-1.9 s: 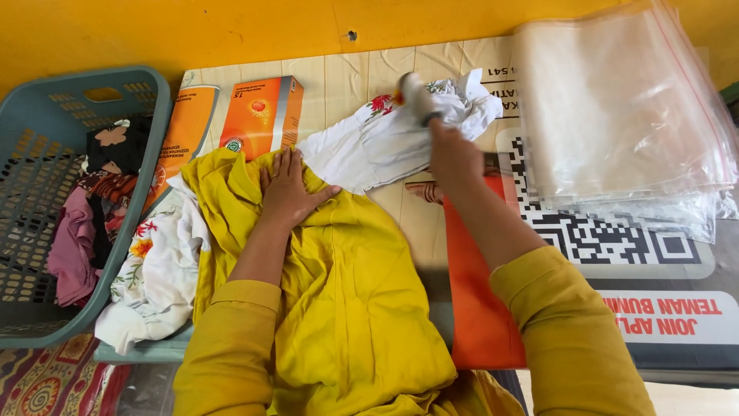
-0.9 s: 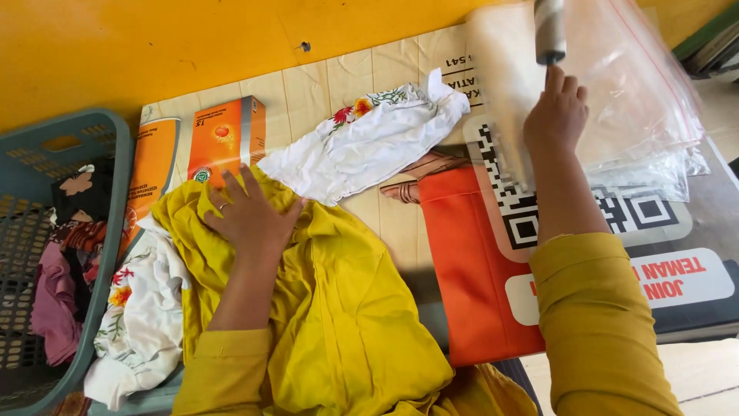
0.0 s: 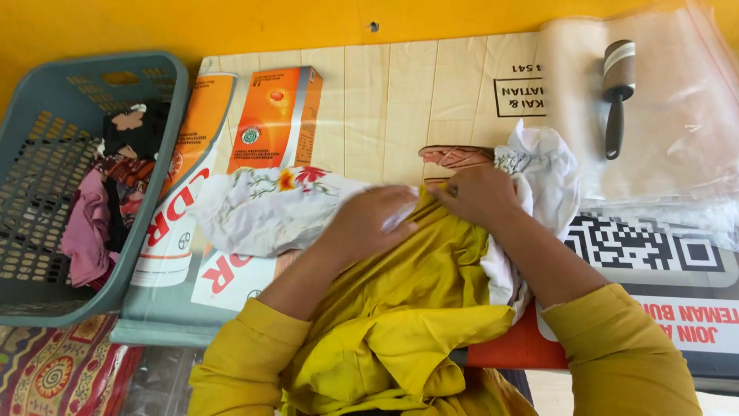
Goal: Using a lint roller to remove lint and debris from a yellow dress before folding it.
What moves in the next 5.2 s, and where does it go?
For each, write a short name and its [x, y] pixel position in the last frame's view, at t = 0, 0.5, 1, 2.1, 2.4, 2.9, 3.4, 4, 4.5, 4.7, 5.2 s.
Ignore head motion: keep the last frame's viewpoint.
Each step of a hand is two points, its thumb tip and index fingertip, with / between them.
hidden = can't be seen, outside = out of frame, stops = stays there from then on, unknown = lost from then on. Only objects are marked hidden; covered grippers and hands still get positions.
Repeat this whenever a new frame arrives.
yellow dress with white embroidered sleeves: [398, 289] [397, 271] [399, 265] [398, 256] [391, 256] [390, 244] [382, 252] [386, 246] [391, 250] stops
lint roller with dark handle: [618, 90] [618, 90] [618, 90] [617, 85] [599, 30] [421, 122] [401, 116] [366, 122] [234, 127] [330, 132] [300, 135]
left hand: [409, 233]/[415, 206] [315, 179]/[302, 150] [310, 179]/[280, 160] [315, 168]/[298, 153] [314, 164]/[302, 149] [326, 153]/[306, 120] [372, 167]/[363, 162] [342, 179]/[340, 160] [239, 173]/[235, 153] [305, 185]/[309, 157] [299, 187]/[295, 156]
right hand: [427, 196]/[454, 203] [474, 162]/[490, 182] [428, 181]/[426, 162] [587, 125]/[586, 120] [579, 98]/[578, 83] [402, 195]/[417, 156] [396, 203]/[401, 147] [416, 168]/[420, 130] [419, 171]/[421, 141] stops

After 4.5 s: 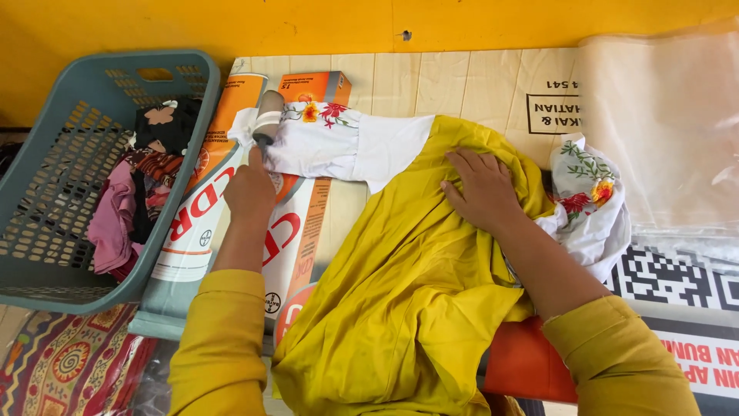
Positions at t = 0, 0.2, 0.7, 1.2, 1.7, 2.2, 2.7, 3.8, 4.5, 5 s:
lint roller with dark handle: [263, 129] [358, 140] [328, 140] [287, 137] [280, 143] [324, 154] [360, 166] [346, 140] [383, 158] [339, 139]
left hand: [264, 174]/[262, 154] [328, 190]/[334, 162] [322, 191]/[320, 160] [293, 183]/[287, 155] [288, 188]/[282, 160] [313, 206]/[314, 173] [334, 211]/[340, 179] [327, 191]/[331, 162] [351, 201]/[361, 172] [324, 191]/[326, 159]

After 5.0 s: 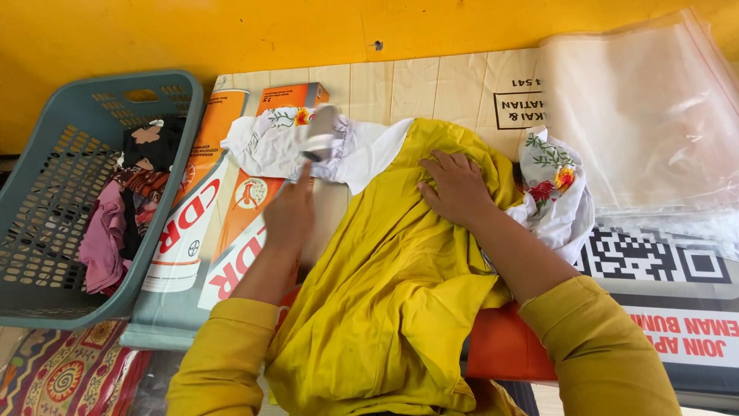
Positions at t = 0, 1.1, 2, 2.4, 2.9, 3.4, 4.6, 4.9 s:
yellow dress with white embroidered sleeves: [390, 259] [391, 262] [391, 262] [389, 263] [404, 274] [395, 242] [385, 199] [384, 208]
lint roller with dark handle: [316, 144] [252, 147] [323, 139] [280, 146] [428, 152] [663, 84] [613, 131] [613, 131]
left hand: [307, 196]/[307, 165] [265, 188]/[257, 164] [306, 190]/[308, 164] [281, 186]/[279, 165] [401, 212]/[395, 192] [393, 228]/[379, 183] [331, 128]/[313, 101] [332, 139]/[310, 121]
right hand: [420, 184]/[423, 164] [421, 186]/[421, 164] [420, 186]/[422, 166] [425, 183]/[432, 170] [394, 196]/[387, 188] [645, 126]/[664, 111] [464, 108]/[478, 93] [402, 160]/[418, 128]

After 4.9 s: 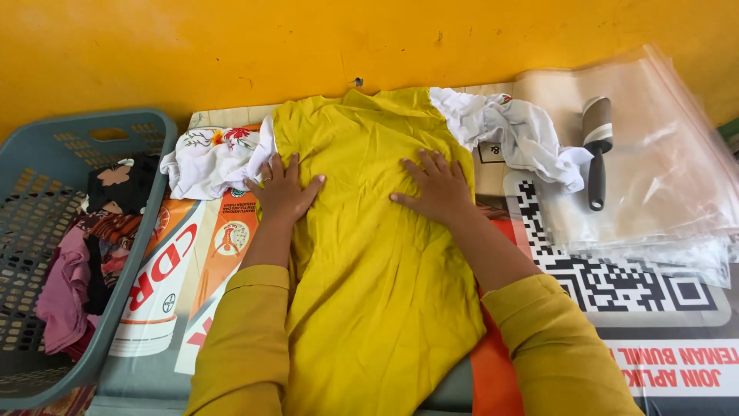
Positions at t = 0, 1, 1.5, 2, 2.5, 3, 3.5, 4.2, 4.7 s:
yellow dress with white embroidered sleeves: [375, 243] [391, 253] [407, 272] [405, 278] [391, 270] [389, 279] [402, 292] [390, 241] [405, 240]
left hand: [319, 176]/[295, 157] [297, 256]/[291, 238] [274, 406]/[265, 400] outside [288, 392]/[310, 389] [190, 375]/[206, 367] [192, 380]/[184, 369] [338, 157]/[315, 134] [325, 156]/[306, 136]
right hand: [393, 195]/[406, 162] [484, 288]/[481, 242] [569, 356]/[576, 353] [489, 410]/[503, 405] [431, 382]/[423, 346] [495, 373]/[512, 338] [679, 409]/[708, 369] [434, 146]/[457, 115] [570, 106]/[585, 101]

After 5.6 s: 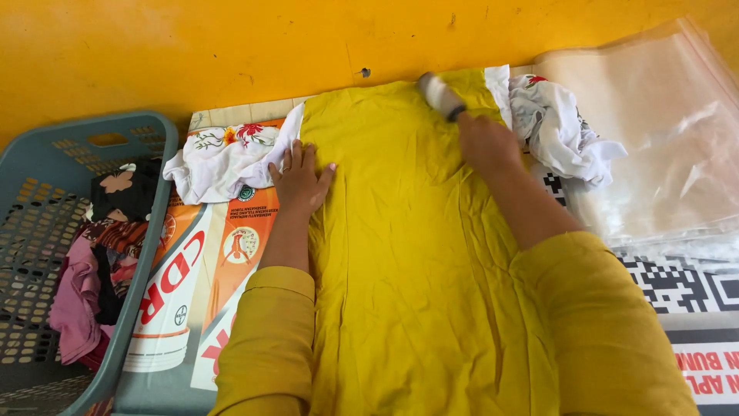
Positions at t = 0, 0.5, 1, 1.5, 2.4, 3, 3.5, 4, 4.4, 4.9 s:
yellow dress with white embroidered sleeves: [416, 237] [412, 243] [397, 237] [395, 239] [397, 243] [388, 242] [387, 242] [395, 246] [387, 259] [396, 268]
lint roller with dark handle: [448, 104] [425, 125] [406, 103] [371, 111] [332, 115] [326, 121] [436, 101] [493, 115] [395, 200] [356, 249]
left hand: [332, 164]/[312, 148] [331, 169]/[305, 148] [325, 175]/[293, 149] [281, 173]/[276, 160] [278, 187]/[256, 162] [276, 193]/[268, 167] [293, 187]/[279, 158] [304, 189]/[280, 158] [291, 238]/[276, 210] [276, 243]/[253, 212]
right hand: [465, 138]/[462, 128] [451, 157]/[454, 154] [427, 142]/[423, 125] [384, 141]/[379, 133] [346, 146]/[341, 135] [339, 153]/[335, 142] [436, 144]/[436, 125] [495, 162]/[500, 142] [433, 237]/[435, 228] [413, 274]/[403, 262]

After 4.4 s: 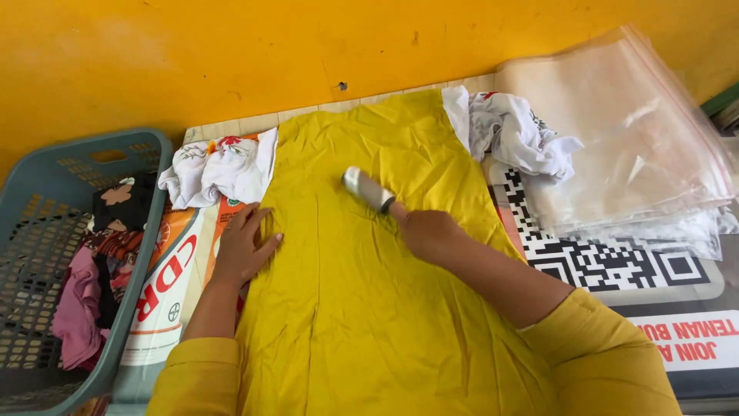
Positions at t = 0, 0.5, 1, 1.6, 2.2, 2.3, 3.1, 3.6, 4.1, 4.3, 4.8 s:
yellow dress with white embroidered sleeves: [375, 254] [383, 263] [388, 259] [392, 246] [394, 249] [393, 250] [391, 248] [388, 239] [375, 252] [373, 251] [384, 258]
lint roller with dark handle: [376, 195] [342, 243] [327, 200] [318, 373] [291, 352] [301, 249] [309, 338] [340, 325] [330, 165] [318, 166] [327, 198]
left hand: [279, 233]/[266, 208] [266, 238]/[245, 210] [259, 230]/[262, 214] [255, 229]/[262, 214] [252, 231]/[260, 215] [252, 232]/[260, 216] [253, 232]/[260, 216] [262, 230]/[262, 214] [266, 235]/[263, 211] [299, 256]/[284, 217] [301, 258]/[283, 216]
right hand: [409, 225]/[412, 218] [392, 260]/[383, 251] [368, 205]/[360, 192] [352, 337]/[336, 345] [341, 332]/[317, 334] [343, 269]/[327, 258] [353, 318]/[331, 321] [366, 283]/[358, 292] [366, 174]/[357, 167] [350, 170]/[345, 164] [368, 209]/[353, 197]

